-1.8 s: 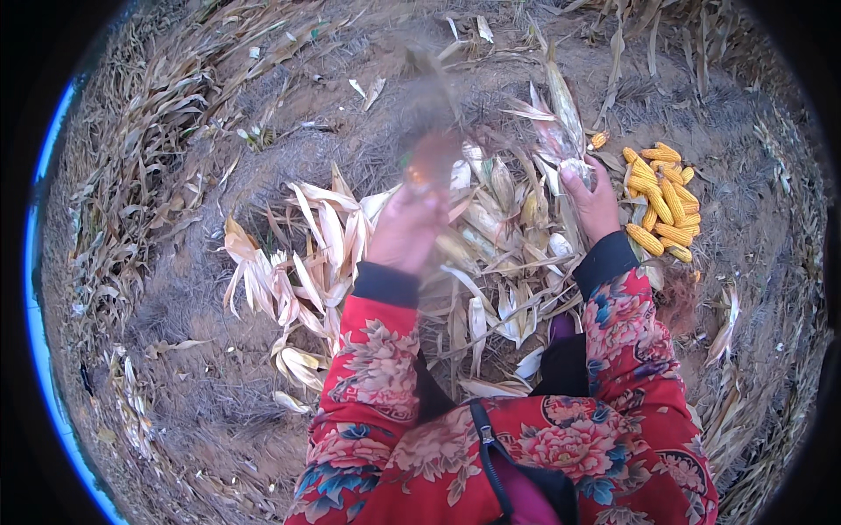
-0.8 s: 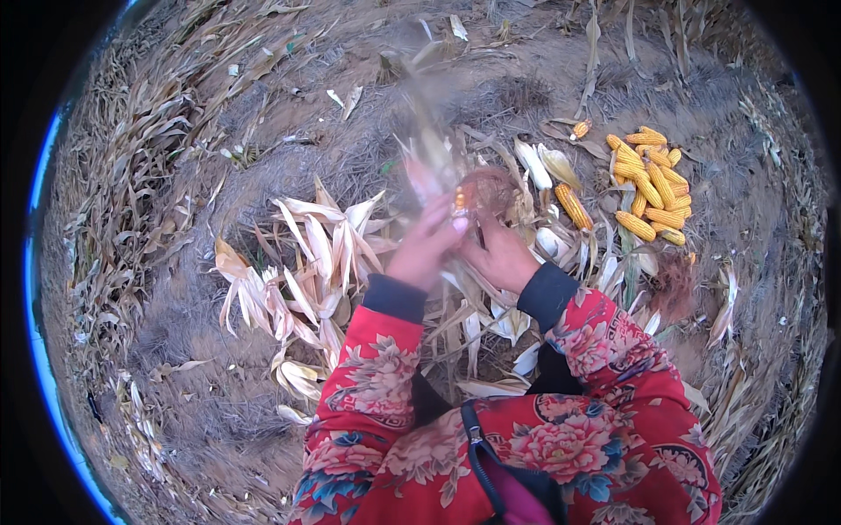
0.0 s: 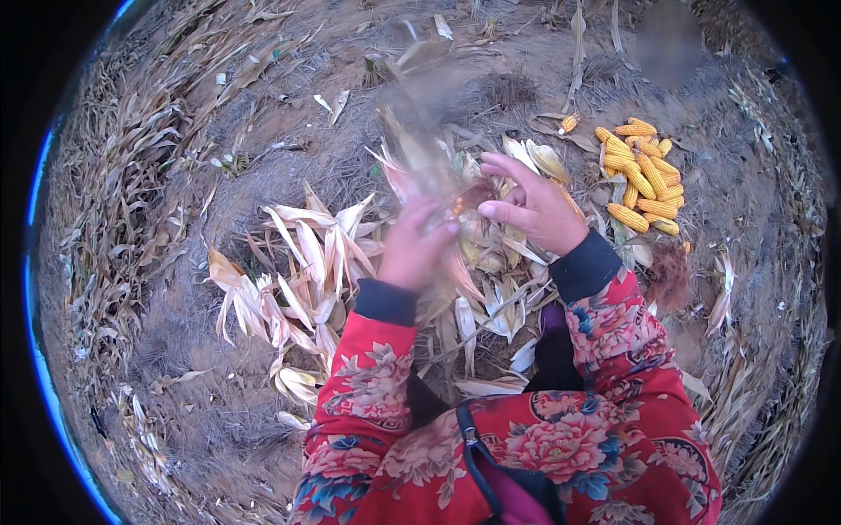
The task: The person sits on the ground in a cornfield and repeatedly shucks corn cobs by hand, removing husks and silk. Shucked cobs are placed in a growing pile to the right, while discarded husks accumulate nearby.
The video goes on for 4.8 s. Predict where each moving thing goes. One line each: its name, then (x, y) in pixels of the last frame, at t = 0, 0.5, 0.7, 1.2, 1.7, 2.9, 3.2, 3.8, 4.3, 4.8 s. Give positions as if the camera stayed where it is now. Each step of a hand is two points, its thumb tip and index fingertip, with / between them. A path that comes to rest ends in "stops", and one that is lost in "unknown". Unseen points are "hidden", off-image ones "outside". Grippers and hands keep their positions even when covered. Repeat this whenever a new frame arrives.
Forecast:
small corn cob with sparse kernels: (455, 210) (457, 216) (437, 199) (405, 193) (425, 196) (395, 174) hidden hidden hidden hidden
tuft of reddish-brown corn silk: (476, 197) (474, 219) (448, 262) (707, 239) hidden hidden hidden hidden hidden hidden
ear of corn with long dry husk: hidden hidden hidden hidden hidden (477, 195) (465, 176) (436, 177) (452, 180) (452, 176)
left hand: (452, 227)/(439, 202) (450, 229)/(444, 209) (438, 219)/(438, 200) (410, 209)/(418, 207) (427, 213)/(435, 210) (415, 199)/(394, 178) (441, 218)/(415, 199) (463, 224)/(451, 200) (457, 238)/(442, 216) (460, 234)/(450, 212)
right hand: (489, 203)/(487, 179) (469, 233)/(475, 230) (464, 272)/(461, 270) (716, 231)/(711, 229) (696, 205)/(698, 196) (485, 222)/(500, 202) (483, 207)/(494, 197) (472, 205)/(463, 200) (505, 182)/(497, 181) (513, 176)/(508, 161)

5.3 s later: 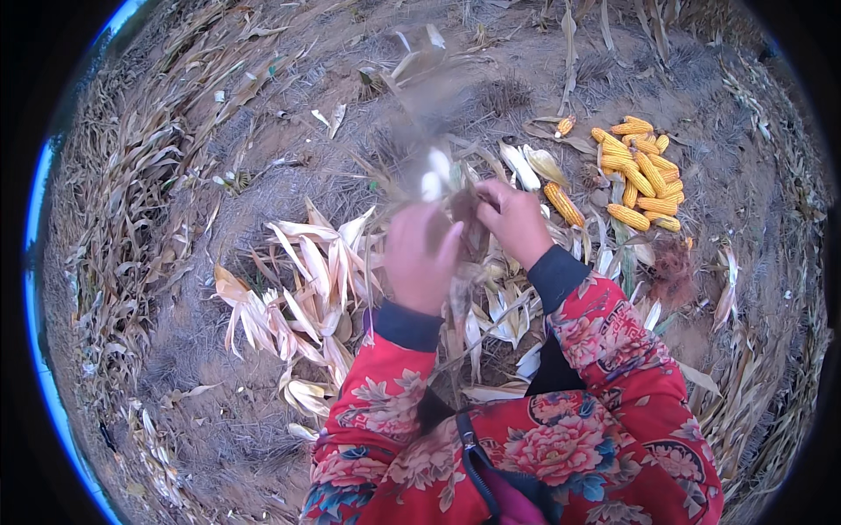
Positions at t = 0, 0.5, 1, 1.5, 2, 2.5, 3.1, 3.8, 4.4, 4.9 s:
ear of corn with long dry husk: (449, 230) (444, 236) (451, 232) (447, 231) (402, 246) (379, 215) (416, 237) (472, 241) (489, 248) (465, 230)
left hand: (456, 228)/(434, 202) (447, 238)/(445, 232) (450, 237)/(450, 233) (439, 217)/(437, 215) (358, 216)/(369, 218) (311, 211)/(317, 207) (406, 207)/(410, 198) (485, 269)/(469, 224) (502, 279)/(485, 246) (484, 249)/(457, 206)
right hand: (481, 204)/(475, 190) (470, 230)/(463, 212) (471, 220)/(471, 200) (463, 206)/(457, 209) (457, 263)/(452, 262) (512, 197)/(493, 196) (476, 205)/(470, 203) (480, 188)/(483, 210) (490, 190)/(497, 209) (496, 179)/(491, 191)

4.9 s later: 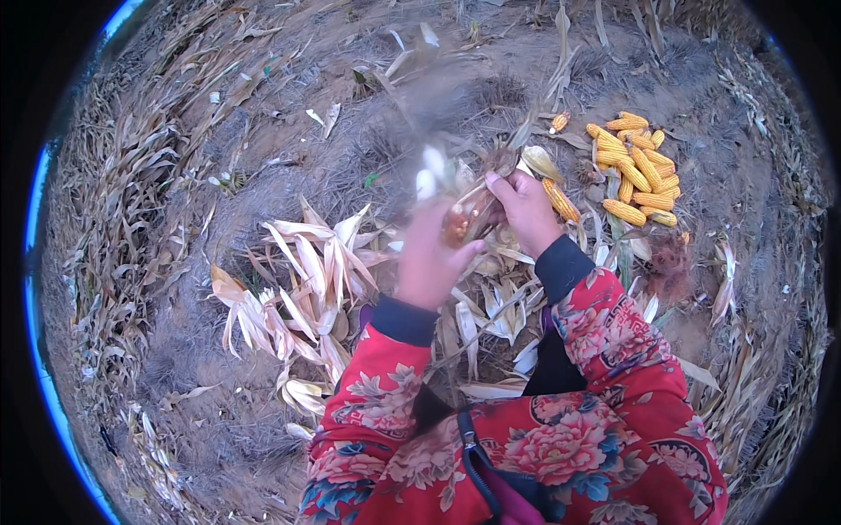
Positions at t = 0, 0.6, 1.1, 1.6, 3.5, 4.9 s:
ear of corn with long dry husk: (460, 226) (477, 223) (469, 235) (456, 238) (471, 214) (439, 224)
left hand: (479, 244)/(451, 202) (477, 248)/(467, 235) (488, 248)/(471, 218) (461, 247)/(447, 228) (455, 255)/(445, 236) (436, 217)/(425, 205)
right hand: (490, 175)/(486, 187) (519, 161)/(512, 170) (506, 164)/(496, 169) (505, 189)/(512, 205) (550, 165)/(539, 160) (455, 256)/(472, 235)

